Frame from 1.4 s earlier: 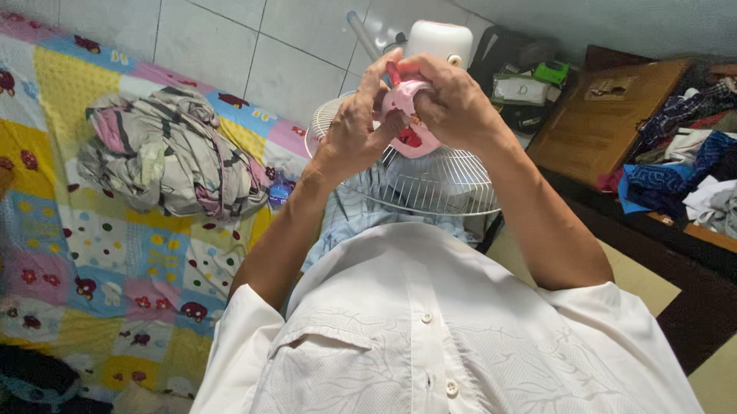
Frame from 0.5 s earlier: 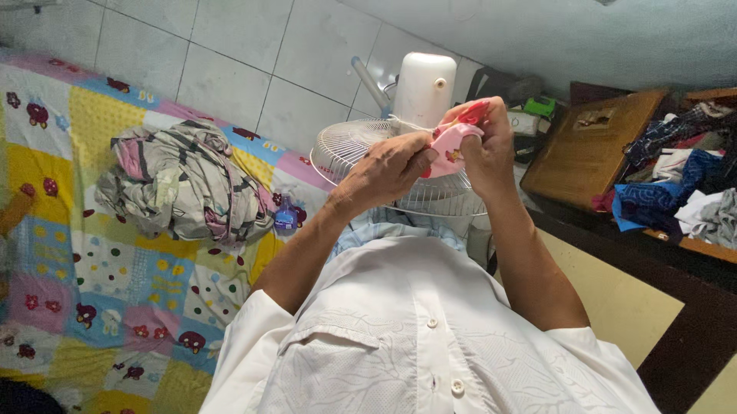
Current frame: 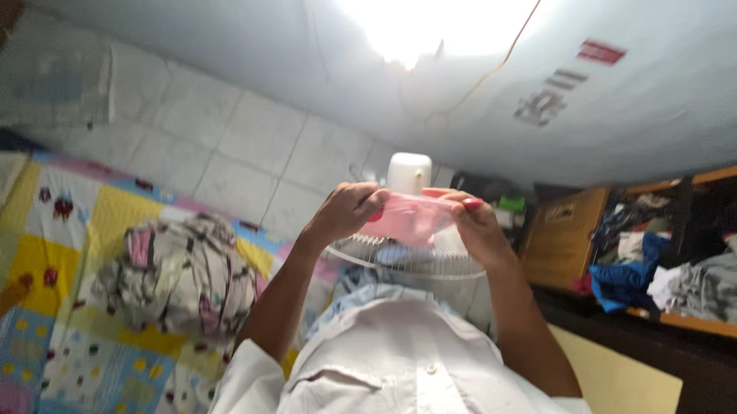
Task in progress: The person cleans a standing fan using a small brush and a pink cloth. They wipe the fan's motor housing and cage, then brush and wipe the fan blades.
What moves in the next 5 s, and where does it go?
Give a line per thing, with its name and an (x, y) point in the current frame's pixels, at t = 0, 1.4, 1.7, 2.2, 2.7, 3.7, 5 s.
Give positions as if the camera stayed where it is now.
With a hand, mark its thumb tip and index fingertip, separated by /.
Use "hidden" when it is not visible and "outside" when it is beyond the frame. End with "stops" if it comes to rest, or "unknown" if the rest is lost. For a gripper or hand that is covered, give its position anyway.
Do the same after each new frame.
pink patterned cloth: (415, 217) hidden (379, 182) (381, 187) (373, 199) (375, 186) (379, 195)
small red-handled brush: (456, 199) (459, 220) (457, 221) (464, 215) (471, 223) (478, 217) (470, 216)
left hand: (383, 193)/(376, 206) (383, 198)/(382, 198) (379, 200)/(376, 198) (378, 201)/(370, 195) (358, 212)/(358, 213) (371, 211)/(370, 208) (376, 202)/(370, 203)
right hand: (456, 205)/(438, 203) (433, 228)/(436, 222) (440, 233)/(441, 226) (443, 233)/(444, 225) (446, 239)/(448, 231) (447, 234)/(451, 226) (441, 228)/(445, 223)

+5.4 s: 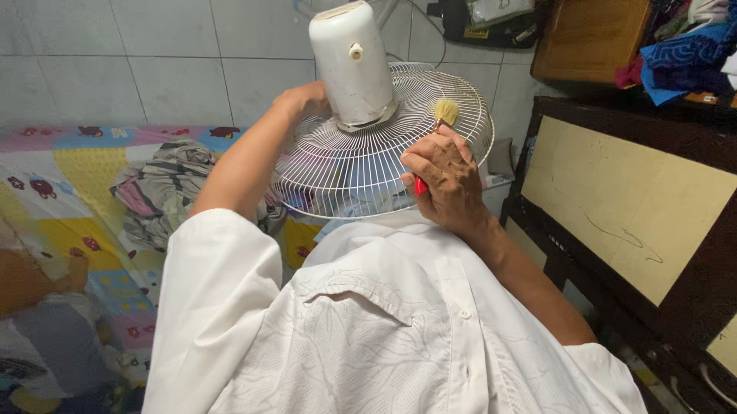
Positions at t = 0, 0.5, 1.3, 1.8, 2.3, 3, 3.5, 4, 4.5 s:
pink patterned cloth: (334, 112) (340, 133) (398, 99) (422, 86) (447, 98) (297, 123) (337, 146) (383, 156) (264, 142)
small red-handled brush: (436, 136) (441, 140) (473, 144) (475, 166) (455, 179) (454, 170) (452, 171) (450, 177) (447, 172)
left hand: (331, 111)/(331, 109) (316, 162)/(331, 154) (393, 86)/(393, 84) (402, 95)/(403, 92) (428, 130)/(438, 118) (282, 143)/(281, 136) (313, 169)/(311, 165) (352, 177)/(358, 172) (265, 159)/(269, 154)
right hand: (399, 177)/(404, 162) (405, 174)/(410, 158) (423, 187)/(448, 167) (430, 194)/(461, 173) (419, 200)/(438, 180) (425, 199)/(431, 179) stops

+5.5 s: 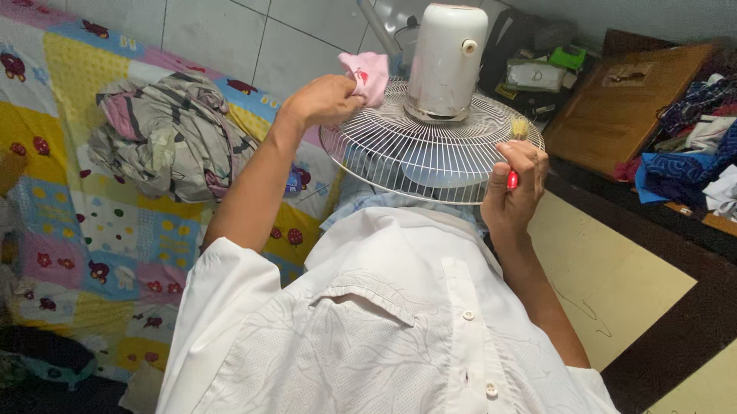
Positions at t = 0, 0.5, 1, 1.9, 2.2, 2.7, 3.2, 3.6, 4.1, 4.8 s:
pink patterned cloth: (365, 78) (345, 84) (398, 65) (388, 78) (448, 121) (484, 119) (324, 88) (315, 93) (326, 117) (368, 194)
small red-handled brush: (517, 149) (513, 146) (509, 148) (522, 145) (514, 152) (502, 177) (511, 157) (507, 156) (505, 159) (540, 155)
left hand: (359, 104)/(348, 106) (346, 108)/(325, 115) (404, 91)/(401, 90) (383, 112)/(369, 116) (432, 173)/(438, 166) (453, 153)/(459, 150) (318, 96)/(315, 104) (302, 92)/(311, 100) (335, 116)/(349, 113) (369, 208)/(377, 185)
right hand: (492, 167)/(496, 151) (489, 164)/(493, 150) (481, 165)/(487, 149) (486, 167)/(491, 152) (479, 172)/(486, 156) (488, 174)/(494, 158) (488, 171)/(493, 156) (489, 176)/(492, 159) (492, 178)/(496, 160) (571, 170)/(557, 145)

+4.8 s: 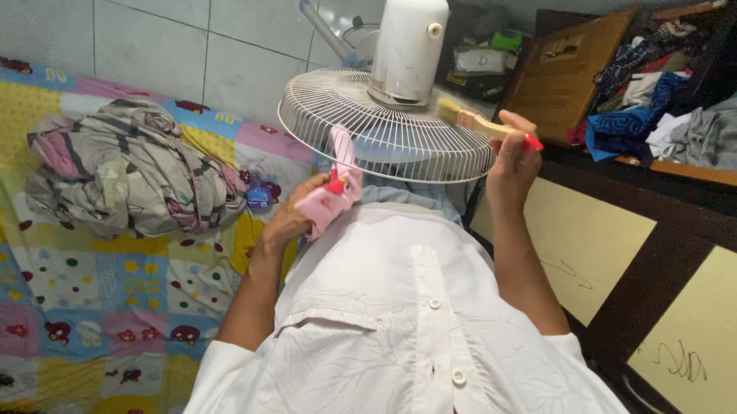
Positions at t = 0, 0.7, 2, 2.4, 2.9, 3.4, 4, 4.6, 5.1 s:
pink patterned cloth: (333, 190) (357, 172) (354, 178) (345, 172) (344, 180) (341, 188) (348, 185) (358, 204) (362, 211)
small red-handled brush: (486, 124) (471, 39) (449, 58) (465, 68) (447, 35) (466, 52) outside outside outside
left hand: (336, 204)/(341, 181) (378, 163)/(364, 156) (356, 166)/(341, 173) (355, 168)/(339, 175) (354, 174)/(336, 181) (347, 180)/(327, 188) (356, 180)/(337, 186) (365, 201)/(347, 201) (377, 211)/(352, 214)
right hand: (516, 132)/(501, 114) (469, 30)/(469, 39) (454, 45)/(449, 56) (468, 48)/(466, 61) (452, 22)/(447, 34) (468, 32)/(460, 44) outside outside outside

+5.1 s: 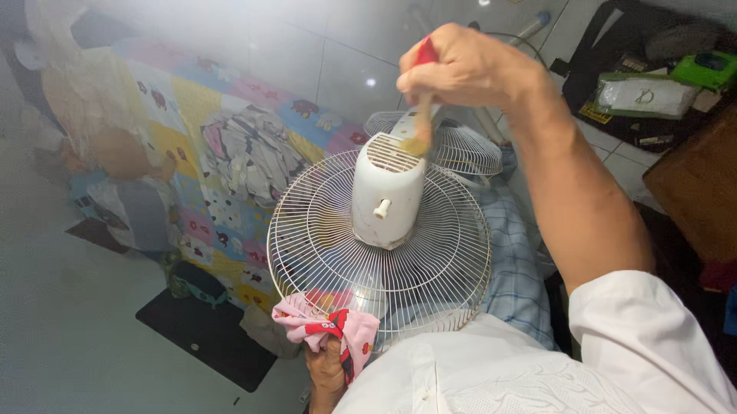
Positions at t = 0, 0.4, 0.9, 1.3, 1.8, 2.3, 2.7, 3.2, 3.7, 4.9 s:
pink patterned cloth: (329, 328) (330, 328) (328, 333) (328, 334) (353, 307) (376, 323) (363, 331) (301, 395) (309, 330) (466, 185)
small red-handled brush: (423, 102) (441, 137) (445, 139) (461, 122) (397, 179) (394, 268) (408, 269) (389, 319) hidden hidden
left hand: (333, 341)/(328, 320) (334, 344)/(333, 322) (333, 343)/(329, 326) (333, 341)/(332, 326) (357, 316)/(354, 300) (379, 329)/(384, 320) (368, 340)/(369, 337) (302, 412)/(312, 394) (331, 369)/(366, 320) (423, 273)/(402, 217)
right hand: (403, 69)/(412, 85) (416, 155)/(392, 140) (420, 161)/(395, 150) (480, 111)/(455, 95) (377, 170)/(406, 161) (356, 255)/(387, 239) (395, 273)/(410, 254) (378, 339)/(412, 322) (347, 390)/(321, 375) (442, 175)/(458, 167)

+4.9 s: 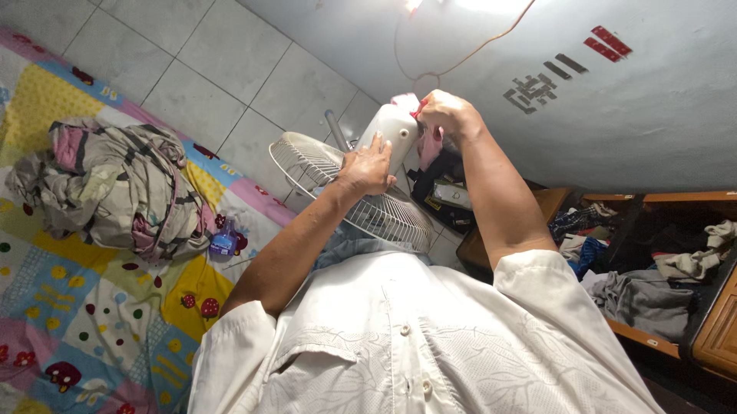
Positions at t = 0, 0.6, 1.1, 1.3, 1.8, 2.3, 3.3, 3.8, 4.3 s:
pink patterned cloth: (424, 127) (406, 108) (439, 138) (415, 124) (406, 155) (403, 156) (404, 153) (404, 162) (401, 150)
small red-handled brush: hidden hidden (469, 137) (442, 156) (412, 96) (440, 101) (436, 82) (457, 91) (442, 114)
left hand: (393, 182)/(386, 139) (392, 185)/(387, 140) (396, 179)/(388, 139) (410, 163)/(404, 120) (393, 170)/(397, 149) (380, 177)/(392, 152) (378, 176)/(389, 153) (400, 180)/(387, 161) (513, 399)/(523, 396)
right hand: (415, 116)/(419, 118) (404, 103)/(408, 104) (438, 115)/(435, 116) (425, 127)/(418, 128) (413, 80)/(416, 88) (444, 73)/(445, 84) (449, 60)/(449, 72) (460, 84)/(457, 85) (431, 135)/(437, 115)

